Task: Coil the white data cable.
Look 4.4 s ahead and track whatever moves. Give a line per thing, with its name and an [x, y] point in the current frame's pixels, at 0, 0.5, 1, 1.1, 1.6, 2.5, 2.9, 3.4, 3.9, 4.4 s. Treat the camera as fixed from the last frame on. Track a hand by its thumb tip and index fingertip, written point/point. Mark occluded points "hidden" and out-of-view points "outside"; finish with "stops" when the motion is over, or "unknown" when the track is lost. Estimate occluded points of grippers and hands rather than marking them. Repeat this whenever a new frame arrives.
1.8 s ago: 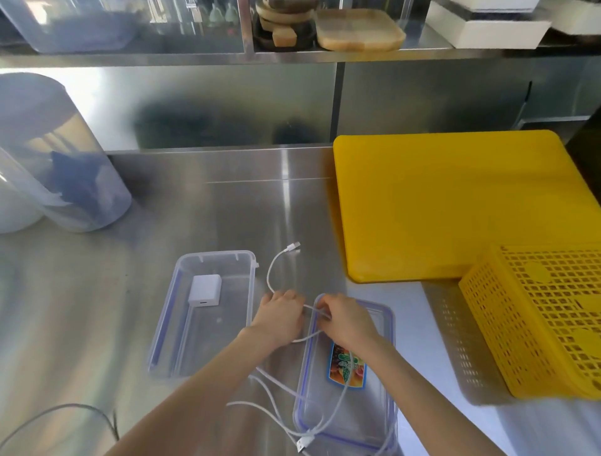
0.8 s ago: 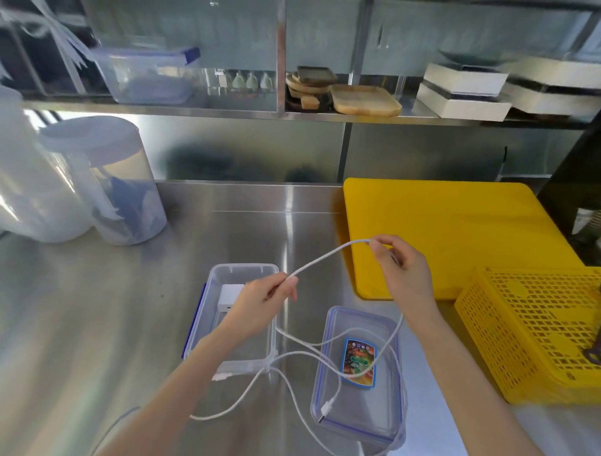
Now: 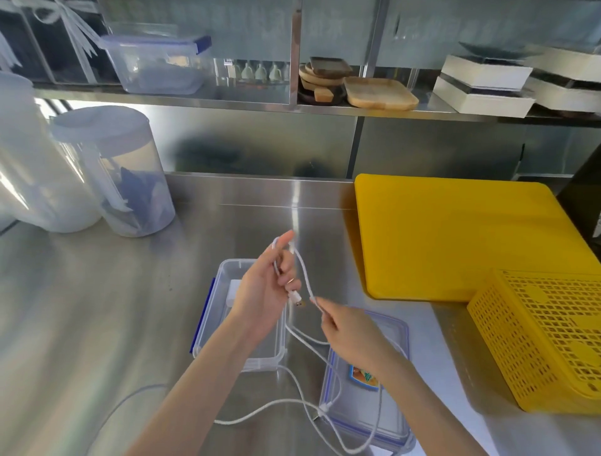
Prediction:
white data cable: [315, 301] [306, 333] [331, 293] [331, 294] [316, 258] [294, 258] [296, 271] [292, 286] [327, 327] [339, 324]
left hand: [281, 244]/[298, 230] [316, 281]/[321, 253] [332, 295]/[335, 326] [337, 299]/[330, 329] [276, 252]/[293, 265] [234, 245]/[224, 254] [277, 248]/[280, 273] [320, 282]/[321, 322] [341, 290]/[319, 314] [326, 285]/[330, 309]
right hand: [320, 309]/[307, 292] [308, 333]/[295, 337] [334, 275]/[331, 275] [335, 270]/[335, 273] [353, 273]/[339, 283] [342, 301]/[334, 306] [334, 311]/[328, 313] [321, 328]/[309, 322] [326, 295]/[318, 287] [335, 281]/[339, 296]

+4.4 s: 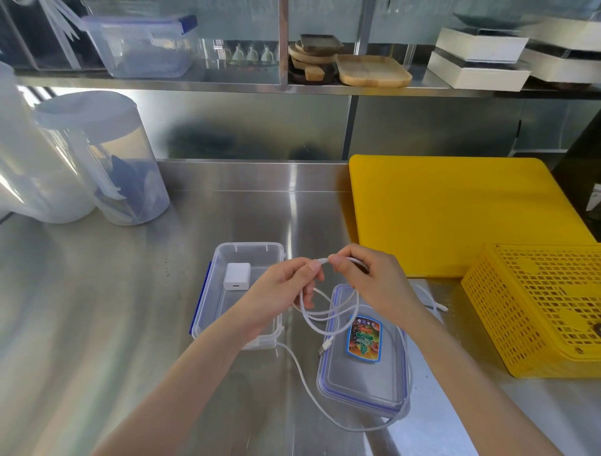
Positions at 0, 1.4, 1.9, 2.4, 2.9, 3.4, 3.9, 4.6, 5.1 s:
white data cable: [331, 296] [318, 259] [317, 269] [284, 258] [257, 251] [320, 242] [322, 251] stops
left hand: [318, 260]/[322, 282] [288, 233]/[290, 255] [292, 236]/[297, 258] [246, 232]/[250, 250] [212, 231]/[220, 244] [271, 219]/[280, 235] [287, 233]/[298, 252] [278, 236]/[295, 250] [303, 238]/[309, 256]
right hand: [327, 256]/[331, 270] [339, 243]/[321, 246] [310, 261]/[299, 268] [354, 261]/[339, 257] [367, 262]/[353, 268] [354, 239]/[334, 250] [336, 241]/[318, 251] [327, 261]/[312, 254] [334, 251]/[318, 250]

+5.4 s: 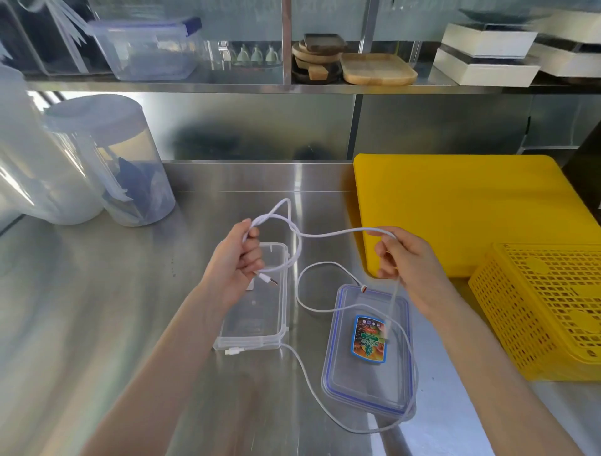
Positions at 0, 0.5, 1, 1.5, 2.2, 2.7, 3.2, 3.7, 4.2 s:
white data cable: [293, 237] [266, 226] [297, 245] [312, 250] [303, 246] [302, 242] [314, 266] [334, 281] [316, 267]
left hand: [253, 219]/[254, 234] [215, 201]/[212, 230] [246, 220]/[245, 258] [273, 226]/[271, 264] [272, 226]/[273, 261] [271, 220]/[270, 240] [303, 238]/[289, 266] [323, 248]/[305, 280] [286, 228]/[286, 257]
right hand: [383, 236]/[362, 230] [391, 251]/[376, 254] [349, 256]/[335, 252] [340, 250]/[333, 249] [298, 274]/[302, 256] [372, 249]/[358, 261] [329, 259]/[322, 257] [330, 227]/[310, 221] [319, 260]/[307, 251]

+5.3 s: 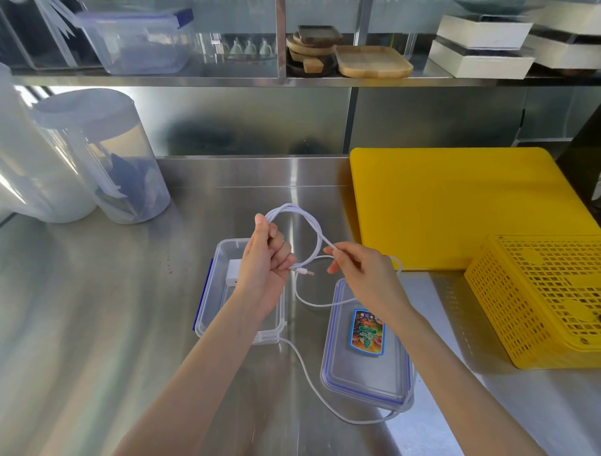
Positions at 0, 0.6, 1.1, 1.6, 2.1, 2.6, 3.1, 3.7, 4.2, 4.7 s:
white data cable: [300, 235] [291, 232] [318, 252] [311, 286] [316, 268] [316, 267] [301, 255] [300, 244] [315, 254] [317, 257]
left hand: [261, 213]/[274, 237] [259, 223]/[275, 229] [290, 259]/[317, 250] [323, 263]/[316, 266] [309, 235]/[312, 246] [305, 232]/[316, 233] [285, 225]/[294, 224] [273, 215]/[290, 215] [286, 226]/[297, 230] [290, 232]/[299, 244]
right hand: [334, 248]/[322, 245] [322, 245]/[315, 252] [334, 247]/[328, 251] [315, 270]/[315, 259] [326, 249]/[324, 244] [323, 243]/[303, 247] [330, 255]/[317, 249] [337, 242]/[323, 250] [334, 244]/[318, 249] [337, 234]/[322, 242]

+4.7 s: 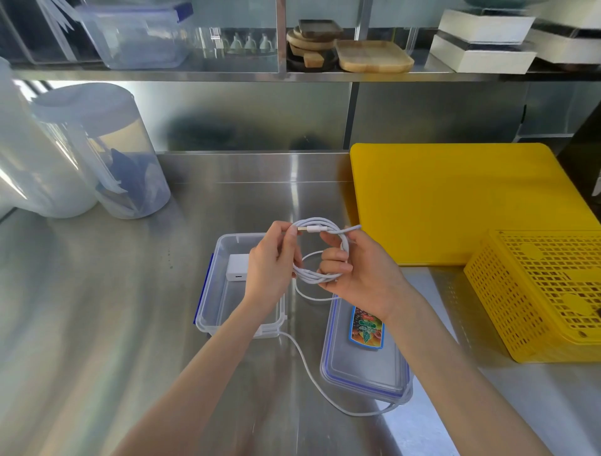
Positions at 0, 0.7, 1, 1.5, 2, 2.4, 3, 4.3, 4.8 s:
white data cable: [317, 250] [312, 252] [324, 263] [313, 274] [280, 248] [284, 244] [312, 245] [294, 258] [244, 273]
left hand: [291, 226]/[300, 238] [291, 230]/[303, 235] [303, 245]/[317, 246] [310, 238]/[309, 262] [268, 221]/[261, 239] [261, 213]/[257, 234] [279, 223]/[289, 240] [270, 235]/[274, 254] [230, 242]/[234, 256]
right hand: [338, 228]/[323, 235] [325, 248]/[319, 251] [336, 246]/[320, 246] [317, 266]/[310, 266] [334, 264]/[323, 267] [333, 266]/[328, 267] [332, 238]/[324, 238] [307, 246]/[303, 234] [254, 254]/[241, 251]

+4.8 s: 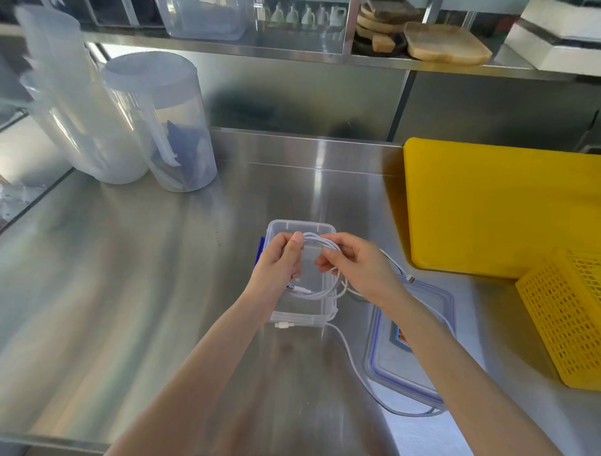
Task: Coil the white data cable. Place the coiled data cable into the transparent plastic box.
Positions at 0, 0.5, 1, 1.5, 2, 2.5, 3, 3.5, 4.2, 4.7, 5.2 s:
white data cable: [312, 266] [286, 256] [294, 268] [297, 287] [297, 295] stops
white data cable: [446, 322] [446, 322] [446, 322] [446, 322] [446, 322] [446, 322] [456, 340] [448, 358] [328, 360] [286, 339] [285, 312]
left hand: [299, 233]/[304, 248] [275, 228]/[275, 245] [283, 243]/[286, 248] [275, 270]/[283, 262] [289, 275]/[292, 272] [330, 330]/[342, 322] [330, 377]/[337, 374] [305, 336]/[305, 351] [209, 301]/[211, 289] [267, 328]/[285, 343] [229, 302]/[235, 316]
right hand: [323, 248]/[315, 244] [296, 274]/[291, 242] [308, 266]/[304, 253] [319, 281]/[312, 274] [310, 280]/[306, 272] [359, 324]/[353, 312] [359, 369]/[352, 351] [352, 347]/[353, 348] [324, 361]/[320, 367] [274, 339]/[272, 341] [308, 310]/[307, 340]

